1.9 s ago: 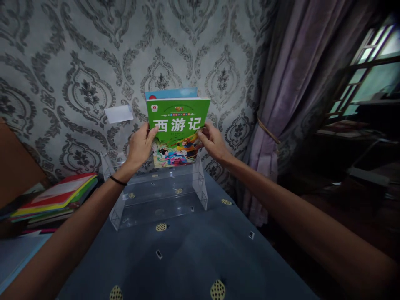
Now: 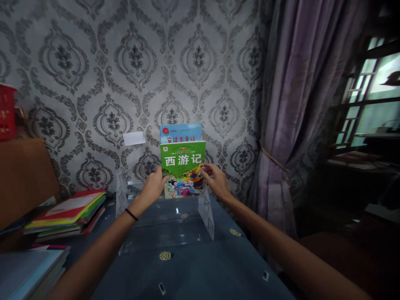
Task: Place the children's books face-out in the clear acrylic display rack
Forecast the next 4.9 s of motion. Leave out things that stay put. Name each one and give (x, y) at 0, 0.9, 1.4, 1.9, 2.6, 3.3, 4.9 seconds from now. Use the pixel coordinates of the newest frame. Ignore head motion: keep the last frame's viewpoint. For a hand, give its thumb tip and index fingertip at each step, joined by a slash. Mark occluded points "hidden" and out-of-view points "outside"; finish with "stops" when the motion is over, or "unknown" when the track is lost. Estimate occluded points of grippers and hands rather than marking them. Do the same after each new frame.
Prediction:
left hand: (167, 176)/(163, 173) (167, 176)/(163, 172) (167, 177)/(162, 172) (167, 177)/(162, 172) (157, 189)/(155, 183) (87, 275)/(90, 266) (5, 296)/(10, 294)
right hand: (202, 171)/(200, 166) (203, 172)/(201, 168) (203, 173)/(201, 169) (203, 174)/(201, 170) (207, 185)/(208, 178) (128, 296)/(134, 288) unknown

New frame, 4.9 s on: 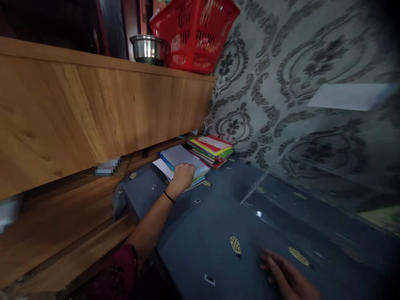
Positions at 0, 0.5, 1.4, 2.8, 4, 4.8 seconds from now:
plain gray notebook: (183, 160) (178, 160) (284, 283) (240, 266) (235, 273) (231, 269)
left hand: (192, 171)/(191, 171) (199, 175)/(201, 178) (273, 294)/outside (239, 232)/(241, 225) (244, 235)/(250, 235) (256, 248)/(288, 266)

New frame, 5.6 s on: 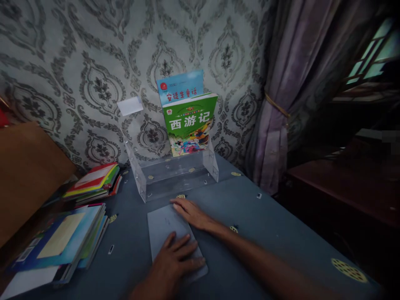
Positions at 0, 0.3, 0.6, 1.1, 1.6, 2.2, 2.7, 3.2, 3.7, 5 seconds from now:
plain gray notebook: (173, 239) (174, 238) (178, 239) (175, 246) (172, 242) (173, 244) (172, 242) (175, 231) (174, 214) (185, 241)
left hand: (190, 270)/(205, 261) (192, 276)/(204, 266) (167, 243)/(177, 232) (147, 220)/(154, 215) (148, 220)/(153, 214) (147, 221)/(153, 214) (146, 227)/(153, 216) (151, 232)/(156, 221) (152, 228)/(156, 230) (165, 236)/(167, 220)
right hand: (174, 206)/(168, 202) (175, 208)/(169, 202) (175, 209)/(169, 203) (168, 221)/(161, 216) (150, 253)/(144, 244) (155, 299)/(143, 285) outside/(147, 268) (166, 273)/(156, 262) (188, 213)/(187, 208) (162, 238)/(156, 219)

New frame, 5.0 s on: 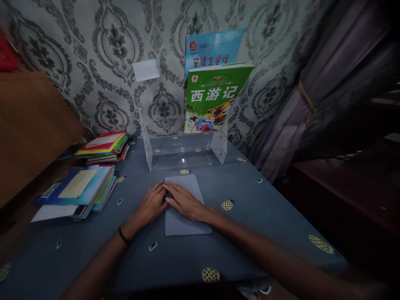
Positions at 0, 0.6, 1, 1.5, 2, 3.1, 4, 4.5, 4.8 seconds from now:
plain gray notebook: (186, 205) (186, 206) (184, 204) (183, 206) (184, 207) (179, 195) (199, 116) (209, 84) (208, 90)
left hand: (168, 199)/(171, 187) (173, 198)/(173, 186) (197, 216)/(207, 207) (173, 203)/(177, 192) (169, 195)/(167, 184) (169, 186)/(165, 176) (186, 116)/(186, 113) (193, 83)/(195, 73) (194, 89)/(193, 80)
right hand: (167, 199)/(162, 184) (189, 180)/(183, 175) (192, 177)/(184, 173) (183, 194)/(181, 182) (178, 210)/(176, 190) (192, 188)/(197, 170) (227, 114)/(234, 117) (238, 79)/(239, 79) (234, 86)/(237, 88)

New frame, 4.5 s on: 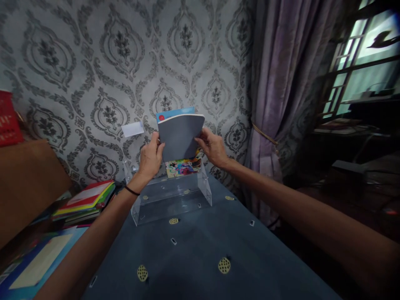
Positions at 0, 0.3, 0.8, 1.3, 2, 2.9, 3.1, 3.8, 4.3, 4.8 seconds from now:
plain gray notebook: (181, 138) (181, 142) (184, 148) (184, 154) (183, 156) stops
left hand: (163, 144)/(163, 137) (165, 146)/(163, 141) (169, 152)/(169, 149) (170, 157)/(170, 157) (170, 159)/(167, 161) (168, 160)/(167, 162) (167, 163)/(165, 166) outside (60, 285)/(43, 267) (59, 280)/(53, 268)
right hand: (195, 139)/(196, 139) (195, 142)/(198, 143) (198, 148)/(201, 149) (197, 153)/(200, 155) (196, 155)/(198, 155) (198, 161)/(196, 162) (194, 165)/(193, 165) (145, 270)/(149, 268) stops

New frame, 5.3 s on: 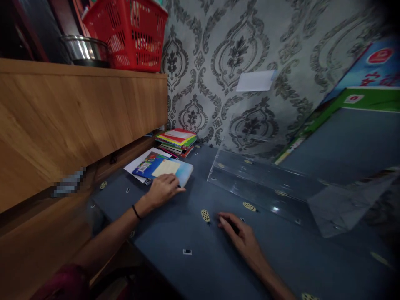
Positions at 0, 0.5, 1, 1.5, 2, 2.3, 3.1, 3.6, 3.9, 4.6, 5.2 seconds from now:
blue little carp storybook: (164, 169) (186, 198) (192, 207) (212, 198) (201, 223) (212, 227) (207, 230) (205, 232) (205, 230) (204, 230) (203, 234)
left hand: (184, 190)/(177, 186) (207, 229)/(203, 220) (187, 221)/(202, 217) (210, 201)/(208, 193) (197, 199)/(192, 189) (218, 275)/(225, 239) (206, 271)/(207, 255) (202, 264)/(204, 255) (196, 267)/(213, 259) (194, 270)/(211, 260) (200, 264)/(202, 270)
right hand: (220, 218)/(215, 215) (222, 220)/(214, 209) (231, 215)/(219, 208) (234, 223)/(226, 203) (226, 248)/(220, 247) (231, 247)/(223, 246) (224, 260)/(218, 253) (220, 265)/(216, 252) (219, 272)/(216, 252) (221, 262)/(216, 254) (212, 266)/(217, 256)

